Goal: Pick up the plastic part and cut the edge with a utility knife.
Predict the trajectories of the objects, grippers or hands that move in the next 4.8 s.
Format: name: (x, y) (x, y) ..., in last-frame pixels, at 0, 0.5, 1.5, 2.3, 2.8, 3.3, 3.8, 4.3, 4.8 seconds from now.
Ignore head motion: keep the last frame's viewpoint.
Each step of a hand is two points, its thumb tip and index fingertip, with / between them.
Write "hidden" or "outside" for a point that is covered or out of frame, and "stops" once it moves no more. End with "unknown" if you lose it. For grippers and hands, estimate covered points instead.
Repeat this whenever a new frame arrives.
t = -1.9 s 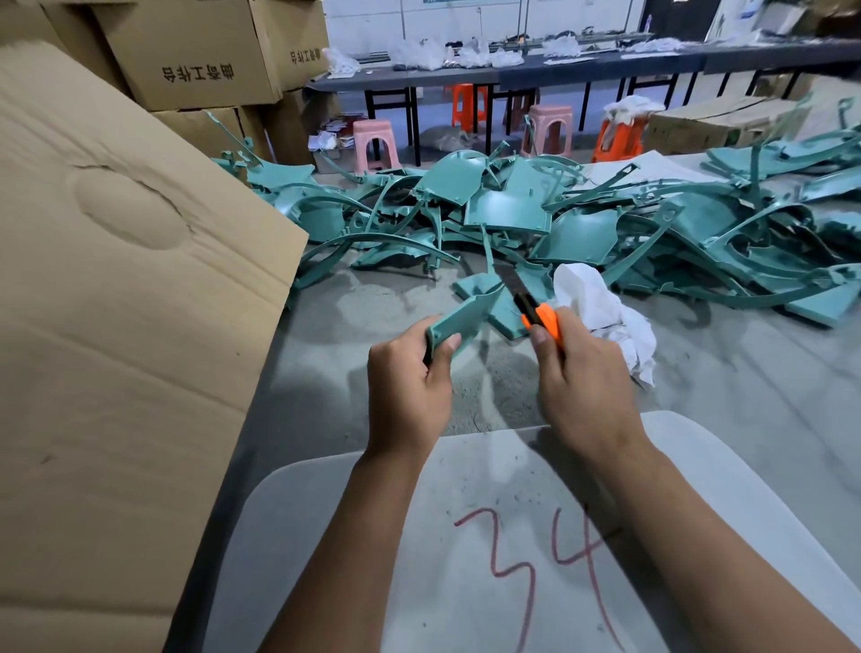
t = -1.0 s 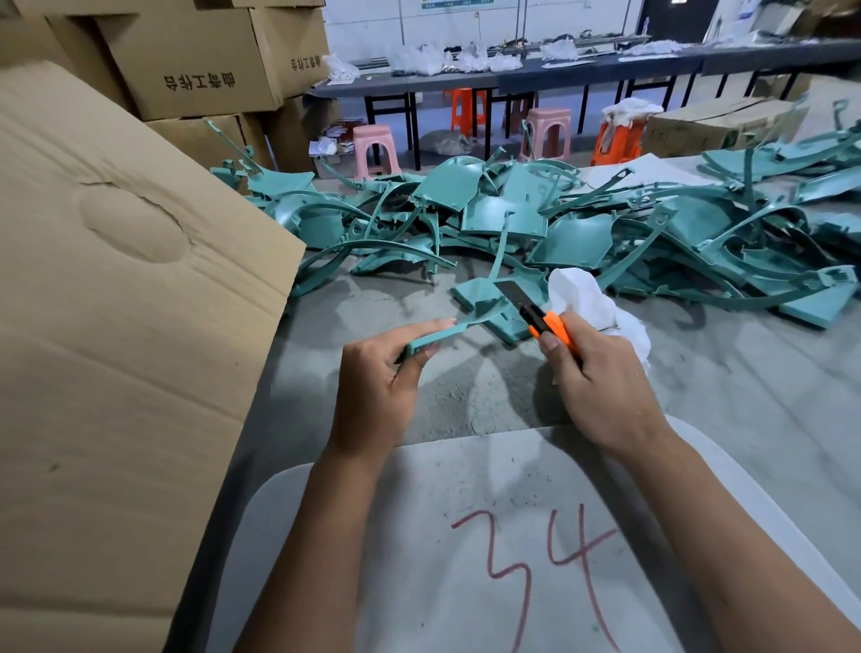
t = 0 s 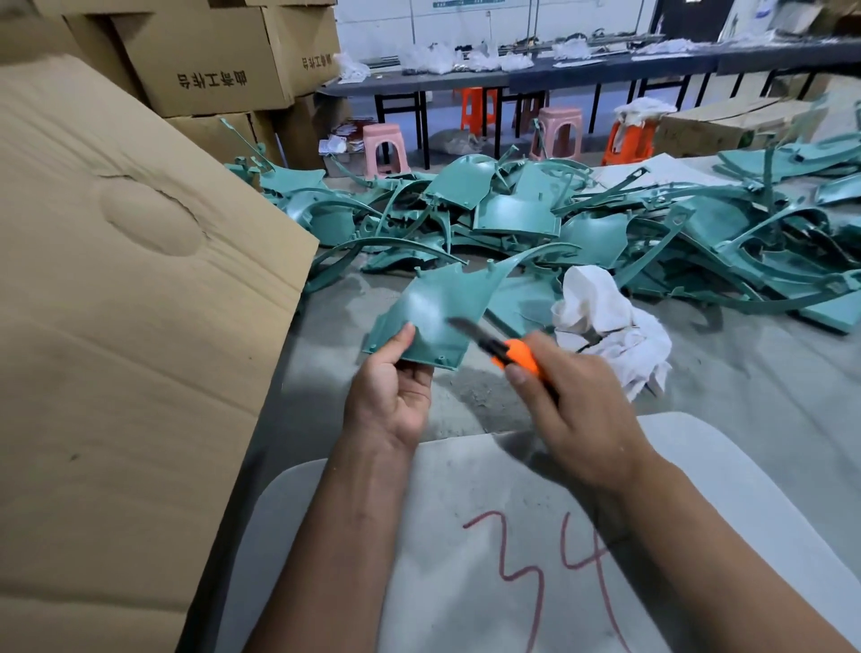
teal plastic part with curved arm: (437, 312) (450, 320) (433, 339) (420, 346) (409, 358) (401, 353) (404, 364) (424, 380) (410, 380)
orange utility knife: (518, 355) (519, 347) (552, 336) (535, 361) (524, 371) (537, 356) (536, 354) (501, 379) (532, 361)
left hand: (417, 328)/(413, 314) (431, 339)/(440, 328) (409, 349)/(410, 320) (387, 329)/(390, 334) (364, 336)/(374, 350) (355, 328)/(367, 331) (360, 343)/(371, 352) (365, 350)/(393, 359) (343, 338)/(366, 359)
right hand: (507, 363)/(525, 380) (515, 347)/(530, 364) (542, 342)/(556, 364) (529, 362)/(540, 388) (513, 375)/(515, 393) (526, 361)/(537, 384) (523, 355)/(535, 378) (498, 381)/(486, 364) (540, 369)/(533, 362)

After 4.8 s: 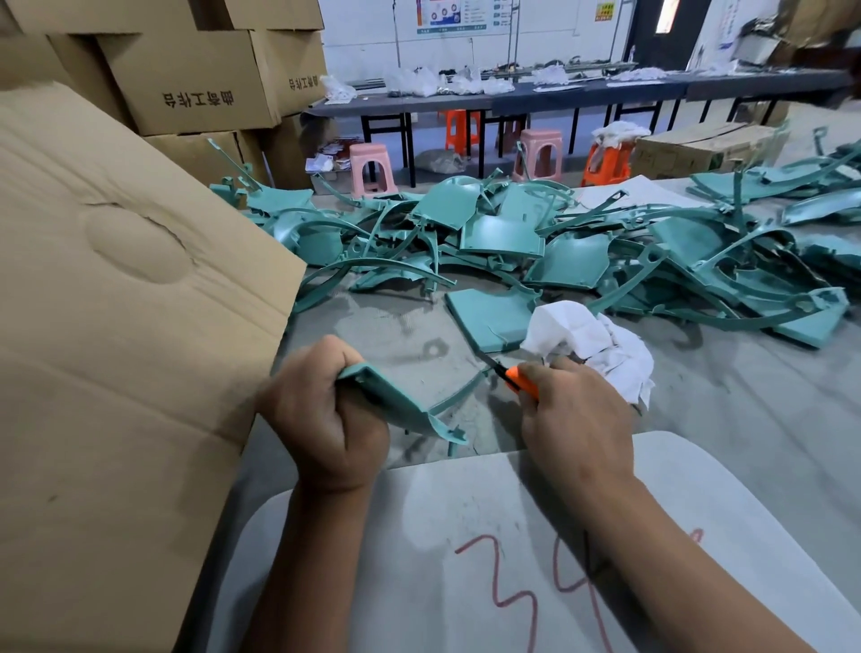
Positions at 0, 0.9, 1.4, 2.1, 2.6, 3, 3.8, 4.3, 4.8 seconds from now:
teal plastic part with curved arm: (401, 404) (402, 404) (399, 403) (389, 392) (410, 323) (446, 337) (447, 350) (462, 339) (471, 342)
orange utility knife: (521, 380) (514, 386) (543, 372) (491, 400) (522, 355) (524, 355) (495, 365) (567, 339) (572, 354)
left hand: (333, 363)/(356, 383) (343, 378)/(355, 387) (341, 380)/(356, 391) (327, 389)/(328, 391) (391, 345)/(386, 331) (420, 361)/(428, 337) (457, 354)/(439, 389) (448, 356)/(431, 393) (425, 344)/(431, 334)
right hand: (528, 388)/(522, 381) (516, 383)/(511, 380) (552, 375)/(543, 364) (493, 401)/(478, 382) (535, 356)/(525, 344) (525, 356)/(518, 346) (502, 368)/(496, 351) (566, 348)/(563, 330) (532, 360)/(541, 350)

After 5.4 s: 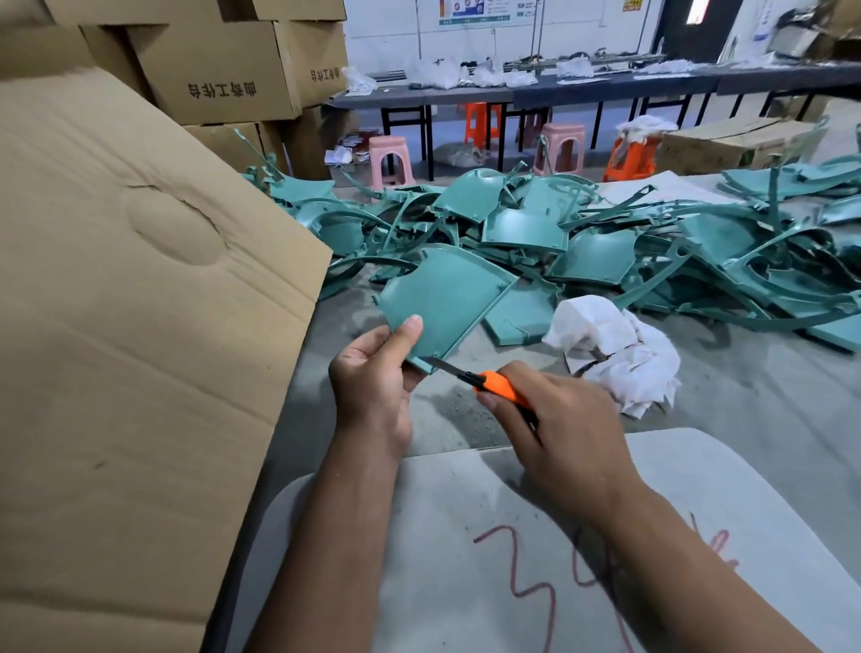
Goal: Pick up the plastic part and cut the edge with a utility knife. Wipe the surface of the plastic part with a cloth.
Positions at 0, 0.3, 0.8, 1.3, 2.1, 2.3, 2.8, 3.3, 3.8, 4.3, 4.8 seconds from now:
teal plastic part with curved arm: (447, 299) (453, 312) (467, 307) (430, 351) (431, 323) (467, 312) (509, 341) (515, 317) (523, 323) (531, 345) (504, 317)
orange utility knife: (500, 388) (575, 350) (623, 346) (613, 343) (542, 435) stops
white cloth: (615, 350) (615, 350) (615, 350) (615, 350) (622, 336) (571, 354) (593, 392) (563, 395) (611, 377) (638, 339) (603, 343)
left hand: (420, 327)/(421, 325) (426, 334)/(428, 331) (416, 338)/(431, 325) (386, 343)/(403, 324) (413, 342)/(389, 314) (454, 344)/(426, 309) (484, 365)/(475, 323) (480, 336)/(435, 308) (513, 351)/(517, 323) (501, 370)/(516, 353) (475, 343)/(486, 325)
right hand: (487, 388)/(516, 405) (555, 345)/(578, 378) (594, 339)/(611, 373) (582, 338)/(600, 374) (624, 340)/(632, 326) (548, 352)/(540, 338) (560, 351)/(562, 383) (543, 353)/(540, 359) (587, 329)/(579, 340) (673, 308)/(636, 343) (610, 319)/(593, 343)

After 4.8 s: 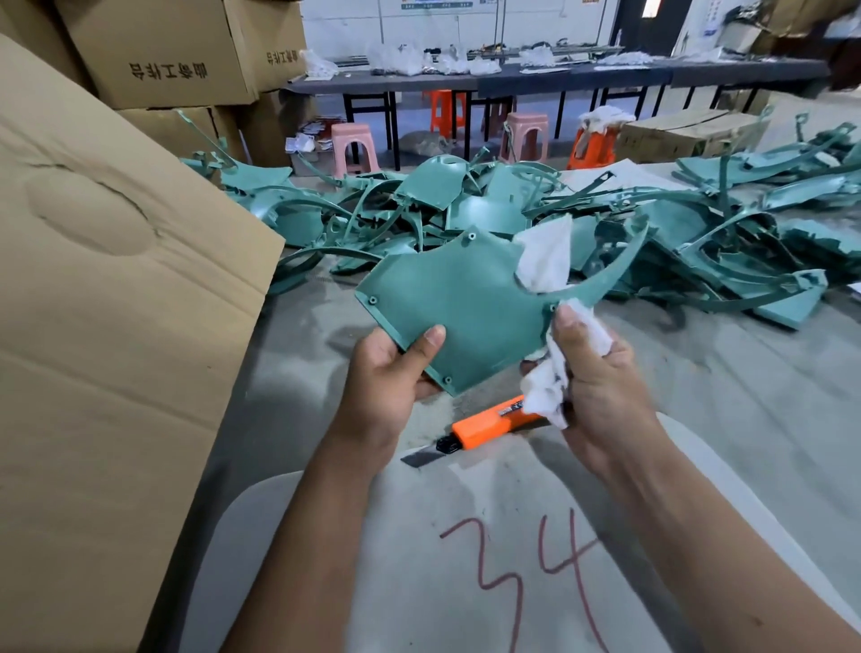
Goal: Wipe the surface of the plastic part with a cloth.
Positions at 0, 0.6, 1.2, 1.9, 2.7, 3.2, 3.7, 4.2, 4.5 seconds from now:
teal plastic part with curved arm: (464, 306) (384, 347) (334, 390) (341, 388) (352, 384) (320, 383) (316, 384) (347, 381) (344, 371)
white cloth: (554, 327) (596, 276) (390, 375) (390, 373) (420, 387) (453, 401) (493, 386) (413, 388) (400, 384)
left hand: (436, 333)/(446, 314) (364, 356)/(373, 335) (304, 360)/(321, 356) (311, 352)/(327, 365) (316, 350)/(317, 355) (276, 345)/(287, 363) (271, 347)/(288, 357) (318, 356)/(315, 354) (323, 362)/(327, 349)
right hand: (568, 304)/(552, 329) (605, 294)/(594, 290) (444, 431)/(392, 387) (451, 441)/(395, 387) (434, 428)/(418, 387) (467, 408)/(465, 411) (484, 395)/(487, 378) (445, 374)/(419, 382) (396, 429)/(399, 366)

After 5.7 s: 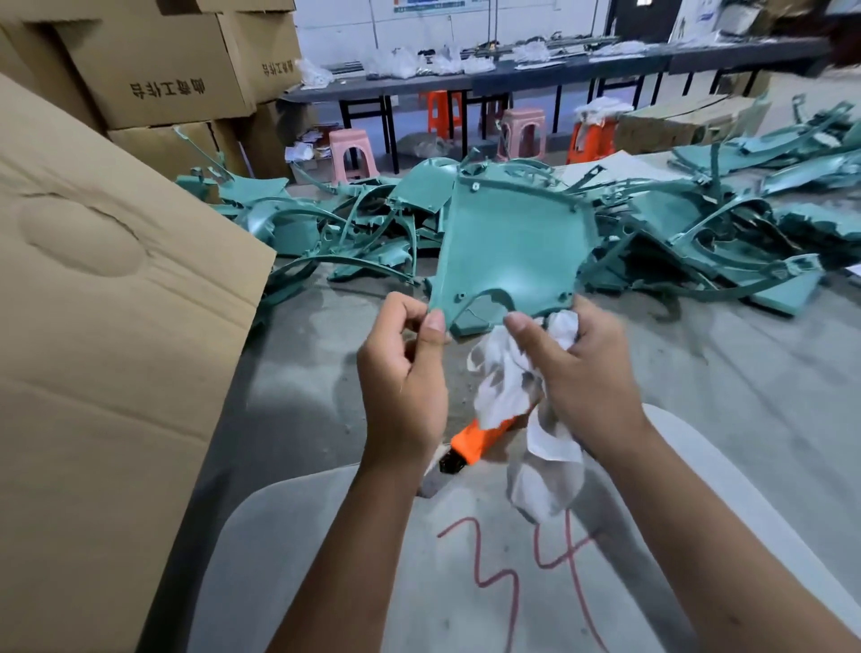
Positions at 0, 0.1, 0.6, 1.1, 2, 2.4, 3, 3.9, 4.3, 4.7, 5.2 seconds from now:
teal plastic part with curved arm: (511, 250) (500, 263) (517, 286) (445, 261) (513, 259) (484, 260) (453, 267) (542, 302) (534, 296) (496, 279) (506, 323)
white cloth: (529, 404) (516, 416) (556, 411) (561, 387) (498, 409) (525, 403) (503, 376) (631, 347) (604, 375) (679, 290) (696, 342)
left hand: (433, 313)/(435, 338) (426, 317)/(428, 343) (420, 314)/(419, 355) (364, 306)/(371, 345) (392, 291)/(395, 338) (387, 300)/(390, 344) (360, 302)/(364, 339) (453, 343)/(460, 384) (475, 350)/(460, 374) (410, 307)/(400, 364) (406, 311)/(396, 371)
right hand: (506, 315)/(538, 335) (502, 319)/(536, 355) (562, 309)/(525, 312) (609, 307)/(575, 325) (490, 354)/(494, 341) (530, 321)/(527, 326) (526, 334)/(512, 295) (661, 291)/(660, 306) (648, 329)/(623, 305) (600, 305)/(616, 279) (574, 302)/(580, 288)

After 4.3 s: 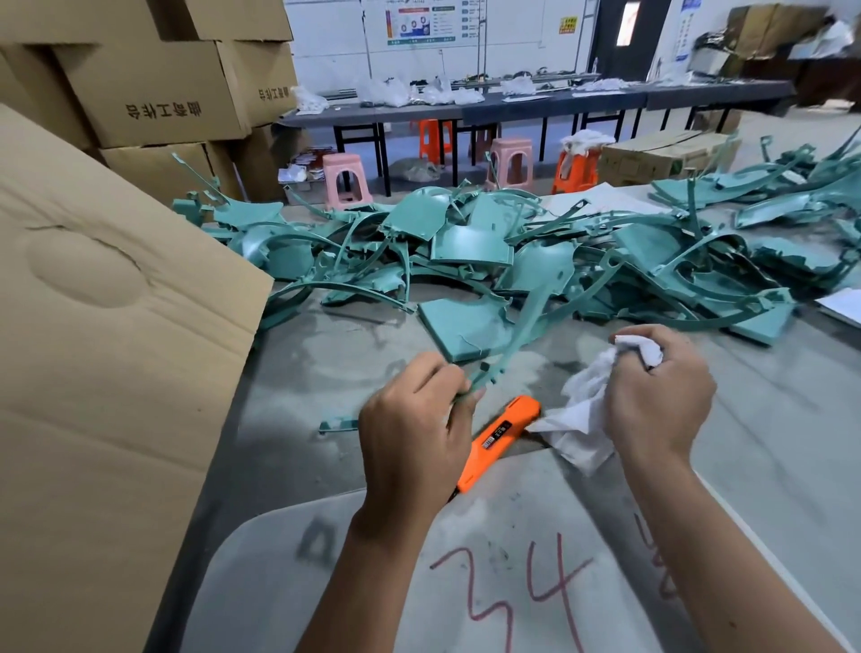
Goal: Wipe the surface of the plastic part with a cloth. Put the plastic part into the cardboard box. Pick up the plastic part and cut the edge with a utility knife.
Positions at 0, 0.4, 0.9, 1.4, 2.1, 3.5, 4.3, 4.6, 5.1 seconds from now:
teal plastic part with curved arm: (525, 327) (488, 311) (497, 352) (564, 327) (537, 338) outside hidden hidden hidden
white cloth: (592, 401) (662, 319) (681, 370) stops
second teal plastic part with curved arm: (465, 326) (465, 326) (465, 326) (465, 326) (465, 326) hidden (462, 319) (480, 287) (416, 270)
left hand: (467, 379)/(454, 403) (405, 337)/(395, 393) (401, 341)/(390, 399) (373, 284)/(379, 268) (393, 292)/(394, 344) outside (407, 344)/(422, 348) (417, 348)/(426, 343) (409, 297)/(408, 281)
right hand: (632, 359)/(609, 335) (587, 335)/(602, 310) (562, 332)/(568, 318) (632, 340)/(612, 349) (602, 338)/(582, 352) outside (432, 363)/(477, 336) (501, 289)/(500, 285) (492, 334)/(493, 307)

